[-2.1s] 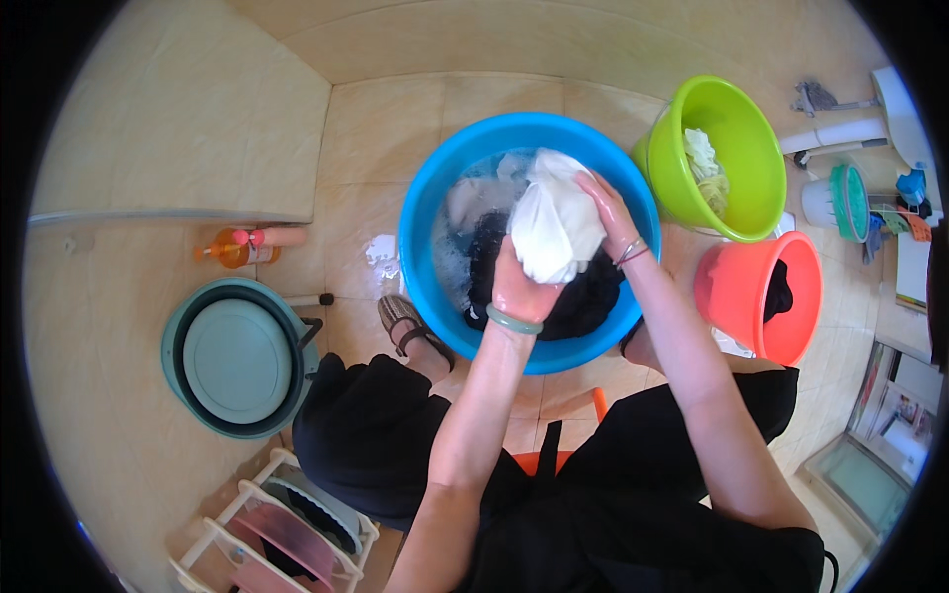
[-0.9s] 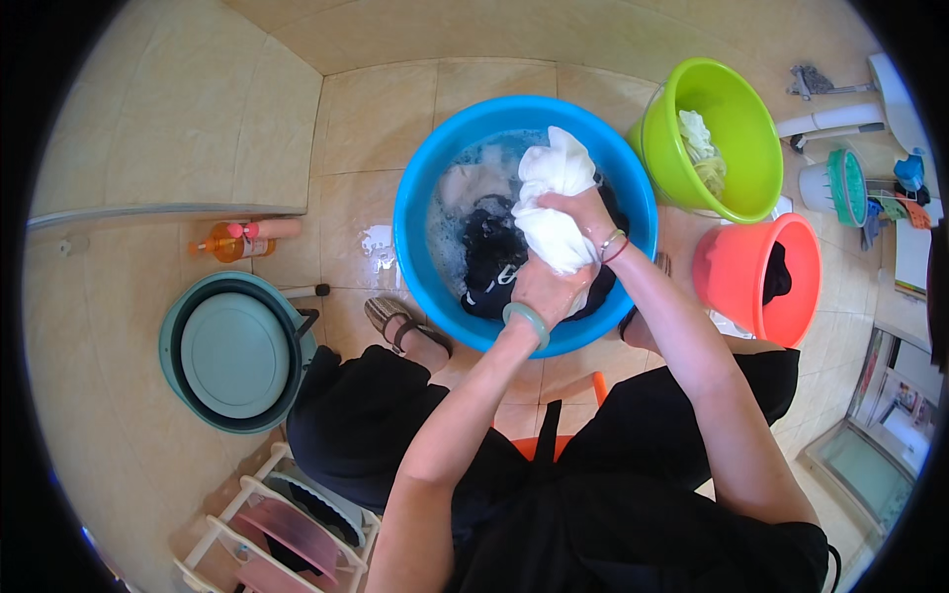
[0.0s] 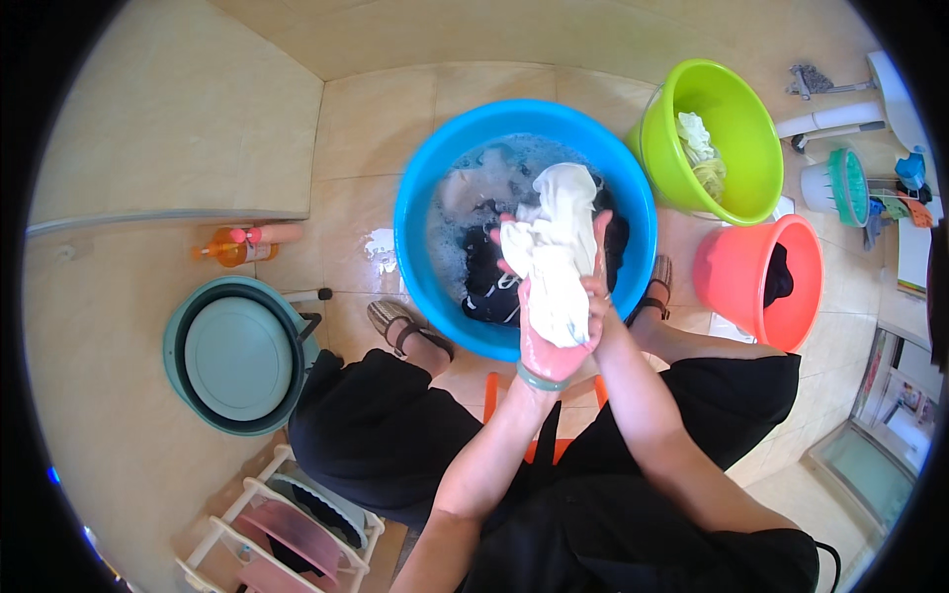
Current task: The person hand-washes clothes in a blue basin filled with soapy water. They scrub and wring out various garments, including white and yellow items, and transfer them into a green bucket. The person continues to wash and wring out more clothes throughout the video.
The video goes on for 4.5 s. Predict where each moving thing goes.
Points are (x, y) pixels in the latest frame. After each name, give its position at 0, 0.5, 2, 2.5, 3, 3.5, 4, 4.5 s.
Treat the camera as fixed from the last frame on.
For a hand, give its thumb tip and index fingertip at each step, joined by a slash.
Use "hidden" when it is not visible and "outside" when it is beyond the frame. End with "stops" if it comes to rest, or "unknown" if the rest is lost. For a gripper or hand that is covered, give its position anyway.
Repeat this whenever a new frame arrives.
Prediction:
large white garment: (558, 252) (569, 229) (563, 271) (597, 287) (576, 272) (561, 273) (542, 211) (713, 124)
left hand: (535, 269)/(592, 255) (612, 290)/(602, 271) (534, 230)/(580, 221) (580, 257)/(622, 256) (612, 268)/(596, 242) (587, 259)/(561, 233) (545, 199)/(503, 172) (723, 132)/(710, 84)
right hand: (609, 213)/(532, 205) (558, 216)/(545, 191) (619, 194)/(578, 179) (603, 214)/(559, 179) (519, 212)/(528, 222) (511, 205)/(518, 222) (597, 263)/(585, 223) (741, 195)/(711, 173)

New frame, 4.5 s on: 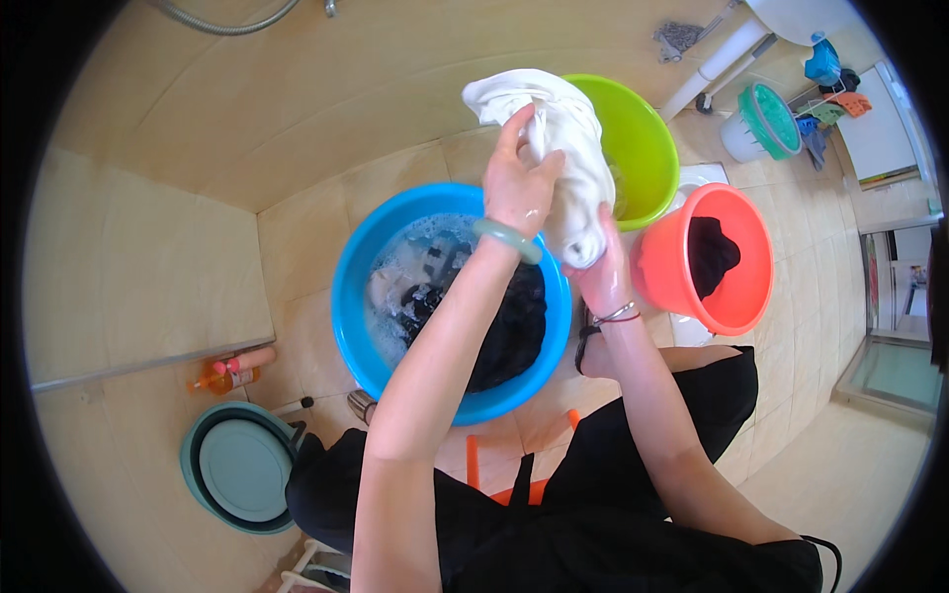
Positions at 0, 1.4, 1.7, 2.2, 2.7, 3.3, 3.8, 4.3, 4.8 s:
large white garment: (565, 148) (544, 148) stops
small pinkish-white garment: (397, 279) (398, 284) (425, 286) (425, 270) (423, 269) (424, 274) (430, 268) (424, 260) (447, 270)
left hand: (556, 161)/(530, 119) (408, 299)/(386, 291) (407, 281)/(405, 285) (408, 280)/(399, 282) (407, 286)/(397, 284) (397, 284)/(389, 281) (406, 275)/(400, 277) (429, 284)/(442, 271) (420, 278)/(400, 287)
right hand: (602, 210)/(571, 201) (404, 285)/(397, 264) (424, 274)/(432, 271) (442, 253)/(457, 232) (430, 254)/(431, 231) (472, 244)/(471, 237) (457, 242)/(461, 245) (430, 279)/(439, 273) (468, 255)/(471, 251)

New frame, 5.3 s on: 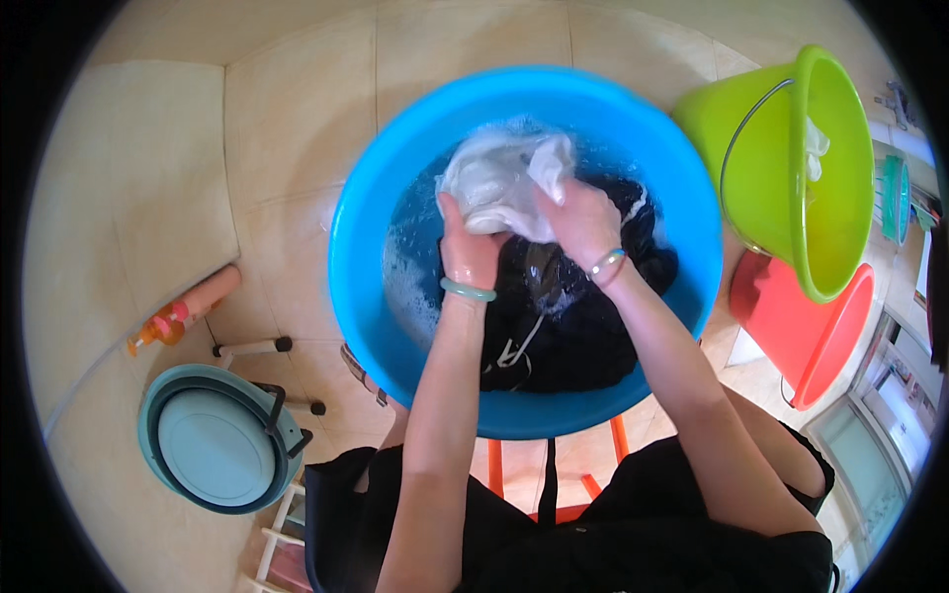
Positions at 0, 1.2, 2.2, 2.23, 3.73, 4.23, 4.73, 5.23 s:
small pinkish-white garment: (504, 178) (511, 197) (513, 187) (510, 188) (491, 207) (495, 172) (543, 267) (608, 279)
left hand: (449, 191)/(484, 179) (503, 245)/(521, 229) (506, 235)/(527, 219) (507, 235)/(528, 219) (482, 261)/(497, 239) (503, 237)/(510, 213) (528, 256)/(539, 229) (644, 317)/(607, 268)
right hand: (540, 205)/(560, 202) (510, 256)/(519, 247) (509, 208)/(508, 195) (509, 211)/(509, 197) (493, 279)/(504, 262) (502, 175)/(508, 168) (574, 257)/(585, 202) (627, 230)/(593, 248)

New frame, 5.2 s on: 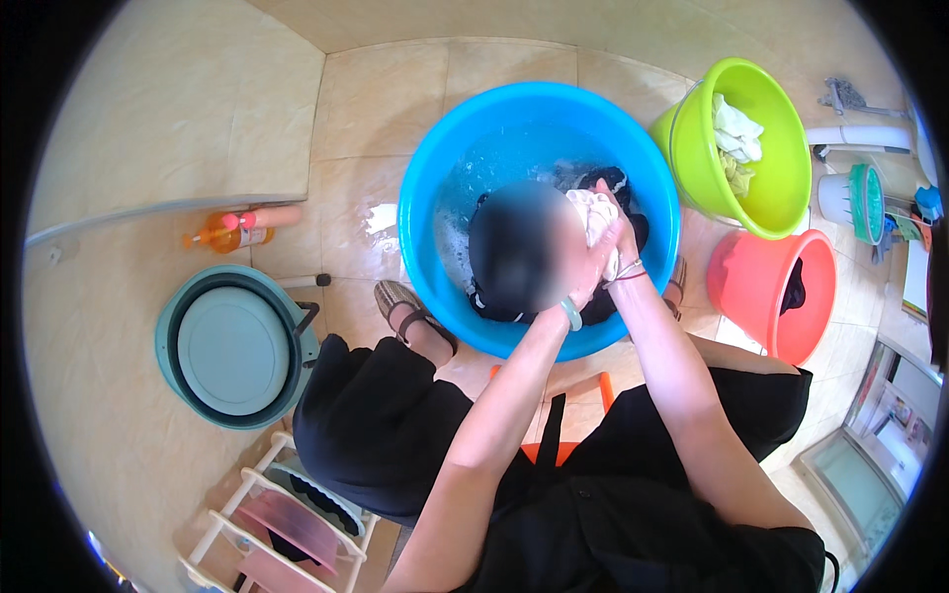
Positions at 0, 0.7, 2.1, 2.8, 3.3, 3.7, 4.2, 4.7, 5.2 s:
small pinkish-white garment: (593, 225) (587, 229) (567, 206) (704, 141) (719, 140) stops
black garment with white print: (519, 279) (519, 279) (519, 279) (519, 279) (519, 279) (557, 267) (550, 270) (513, 268) (534, 276)
left hand: (612, 222)/(589, 202) (582, 217)/(635, 218) (589, 243)/(573, 234) (728, 106)/(711, 110) (712, 127)/(690, 118) (578, 299)/(566, 244) (503, 182)/(522, 183) (471, 226)/(483, 220) (535, 266)/(535, 229)
right hand: (602, 180)/(579, 189) (651, 191)/(589, 172) (567, 150)/(566, 183) (741, 170)/(717, 151) (765, 190)/(733, 169) (594, 257)/(614, 215) (584, 291)/(592, 258) (580, 313)/(578, 278) (534, 247)/(545, 236)

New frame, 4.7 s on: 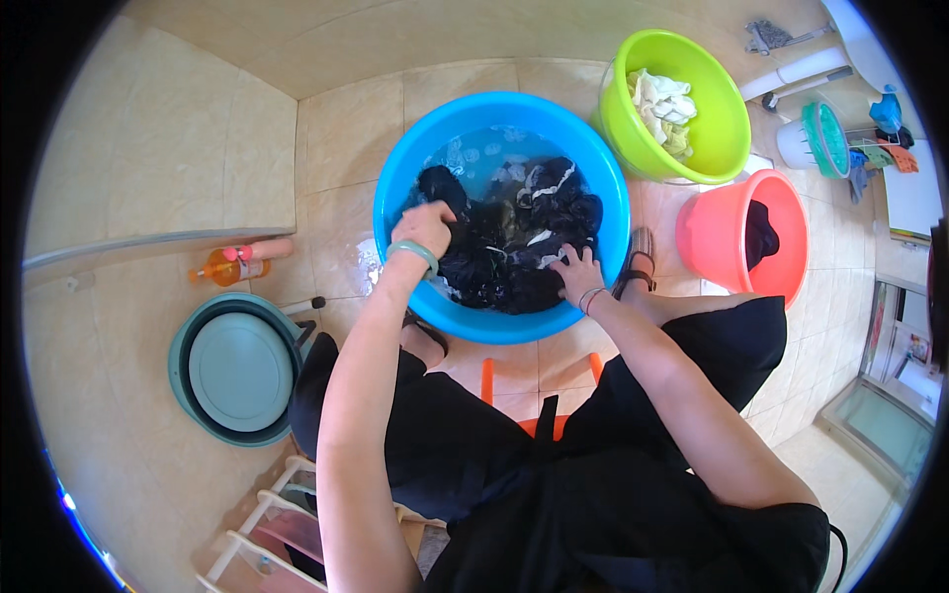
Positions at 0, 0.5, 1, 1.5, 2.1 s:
black garment with white print: (482, 255) (493, 255) (480, 239) (477, 239) (516, 253)
left hand: (439, 223)/(449, 217) (501, 250)/(498, 219) (448, 206)/(439, 205) (508, 292)/(487, 264) (417, 164)/(476, 135)
right hand: (559, 295)/(552, 263) (491, 228)/(500, 218) (550, 265)/(551, 226) (552, 256)/(554, 249) (638, 142)/(558, 133)

